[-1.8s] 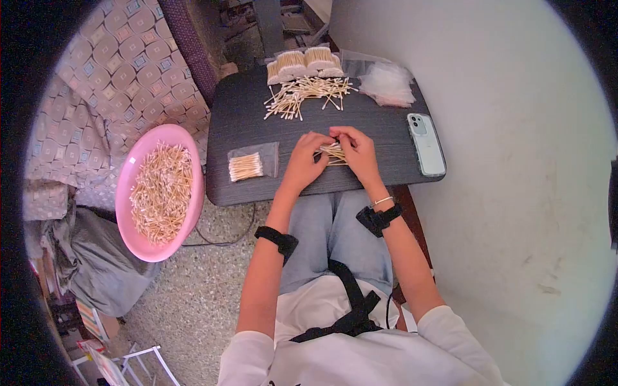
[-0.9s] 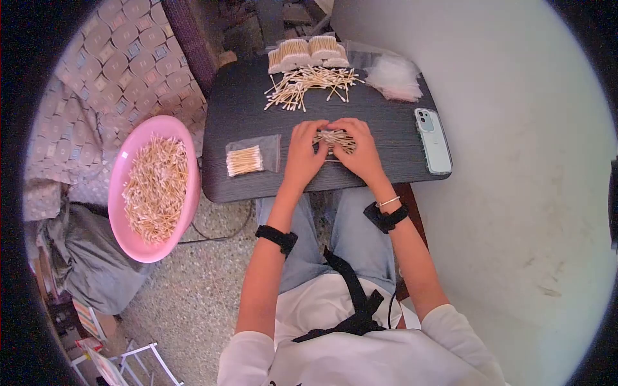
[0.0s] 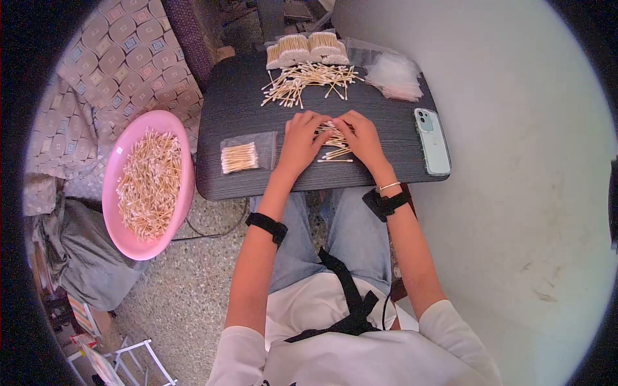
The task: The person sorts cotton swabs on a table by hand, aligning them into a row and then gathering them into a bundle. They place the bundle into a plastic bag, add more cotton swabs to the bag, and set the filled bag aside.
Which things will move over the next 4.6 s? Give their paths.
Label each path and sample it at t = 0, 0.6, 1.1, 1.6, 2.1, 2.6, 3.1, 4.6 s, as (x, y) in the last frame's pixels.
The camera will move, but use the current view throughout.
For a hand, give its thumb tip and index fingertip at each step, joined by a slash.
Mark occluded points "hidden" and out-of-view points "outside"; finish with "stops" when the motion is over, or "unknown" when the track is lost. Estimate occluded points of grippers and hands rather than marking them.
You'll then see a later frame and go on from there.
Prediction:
left hand: (330, 131)/(328, 119) (325, 127)/(326, 113) (323, 126)/(325, 116) (334, 132)/(332, 114) (335, 129)/(327, 109) (335, 128)/(327, 108) (332, 128)/(326, 107) (332, 128)/(328, 113)
right hand: (335, 123)/(336, 124) (335, 128)/(332, 119) (337, 122)/(335, 117) (352, 124)/(343, 112) (346, 129)/(344, 119) (350, 125)/(349, 121) (357, 119)/(359, 116) (364, 111)/(364, 109)

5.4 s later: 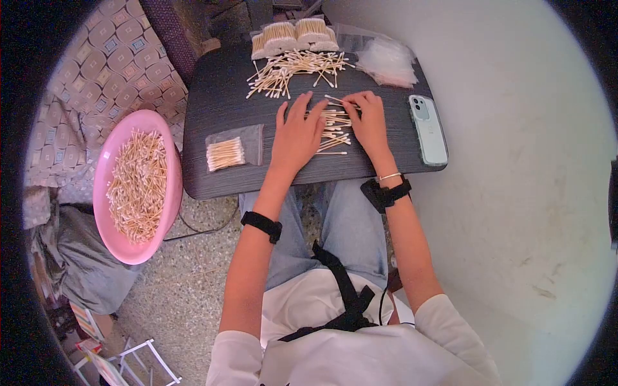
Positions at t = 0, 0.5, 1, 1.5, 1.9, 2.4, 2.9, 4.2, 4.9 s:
left hand: (322, 119)/(323, 100) (323, 118)/(316, 97) (316, 122)/(320, 105) (319, 129)/(323, 117) (324, 127)/(322, 112) (323, 123)/(316, 113) (324, 124)/(320, 111) (311, 117)/(304, 105) (327, 125)/(328, 108)
right hand: (346, 104)/(347, 100) (352, 103)/(348, 97) (347, 110)/(337, 104) (346, 118)/(333, 114) (353, 111)/(346, 109) (344, 110)/(343, 105) (344, 111)/(343, 105) (337, 123)/(336, 119) (340, 113)/(339, 109)

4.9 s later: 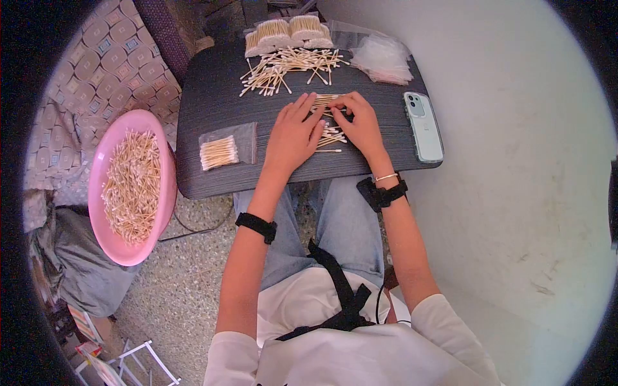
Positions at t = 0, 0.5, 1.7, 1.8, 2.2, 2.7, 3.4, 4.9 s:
left hand: (321, 122)/(322, 105) (314, 124)/(312, 118) (307, 109)/(302, 100) (301, 108)/(299, 100) (298, 111)/(299, 104) (306, 147)/(301, 126) (316, 144)/(309, 118) (315, 142)/(314, 122)
right hand: (334, 110)/(333, 106) (330, 120)/(328, 113) (329, 111)/(330, 106) (331, 116)/(330, 108) (330, 108)/(334, 100) (336, 133)/(332, 124) (333, 127)/(334, 123) (326, 123)/(328, 119)

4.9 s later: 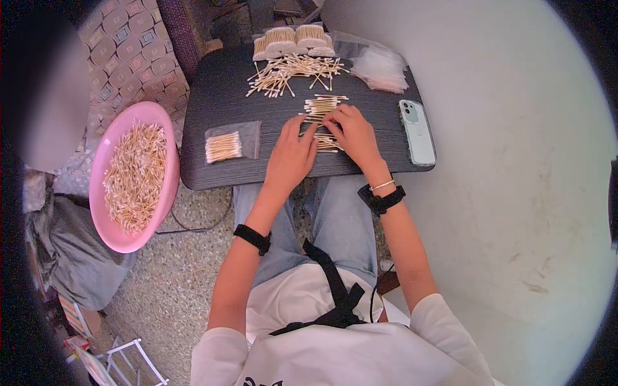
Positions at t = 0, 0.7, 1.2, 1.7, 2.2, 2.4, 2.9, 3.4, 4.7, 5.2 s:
left hand: (315, 141)/(315, 123) (316, 137)/(307, 109) (316, 137)/(307, 112) (318, 137)/(308, 110) (313, 142)/(315, 130) (312, 140)/(313, 124) (313, 142)/(314, 131) (313, 144)/(313, 132) (308, 137)/(303, 116) (316, 124)/(301, 106)
right hand: (326, 124)/(328, 122) (338, 127)/(338, 124) (321, 123)/(322, 118) (338, 142)/(340, 126) (333, 144)/(334, 139) (334, 141)/(336, 137) (333, 144)/(335, 138) (332, 145)/(336, 141) (333, 140)/(341, 115) (336, 130)/(345, 103)

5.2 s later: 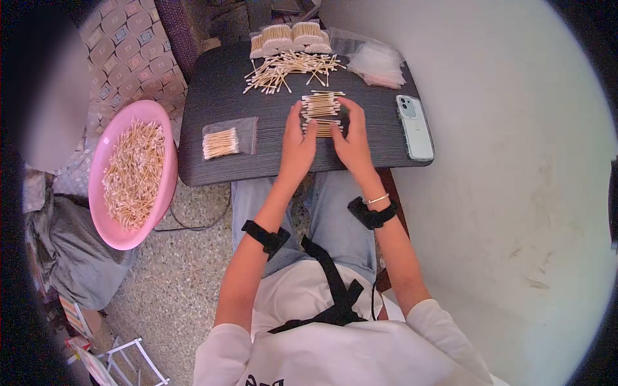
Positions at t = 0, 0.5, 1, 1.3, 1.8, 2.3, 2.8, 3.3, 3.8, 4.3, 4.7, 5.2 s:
left hand: (312, 120)/(298, 102) (312, 117)/(304, 95) (322, 120)/(311, 94) (324, 120)/(316, 98) (325, 116)/(306, 92) (322, 118)/(313, 94) (321, 120)/(313, 99) (321, 119)/(313, 98) (321, 120)/(314, 101) (321, 120)/(314, 100) (321, 118)/(313, 96) (319, 114)/(312, 95)
right hand: (333, 125)/(341, 98) (335, 117)/(345, 92) (331, 109)/(341, 87) (327, 105)/(330, 88) (333, 103)/(335, 88) (330, 112)/(335, 91) (331, 111)/(332, 95) (330, 113)/(332, 98) (328, 113)/(332, 100) (327, 112)/(331, 99) stops

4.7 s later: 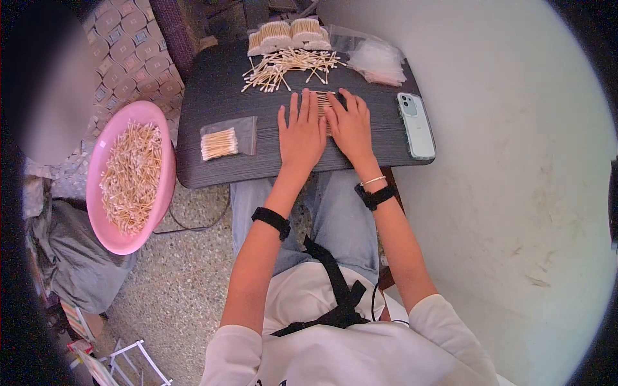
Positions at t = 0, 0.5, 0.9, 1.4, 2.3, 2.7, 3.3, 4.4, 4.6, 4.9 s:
left hand: (322, 117)/(313, 94) (319, 113)/(312, 93) (317, 107)/(314, 90) (303, 96)/(309, 93) (301, 96)/(305, 89) (308, 99)/(314, 83) (356, 154)/(373, 153) outside outside/(332, 381) (357, 363)/(332, 353)

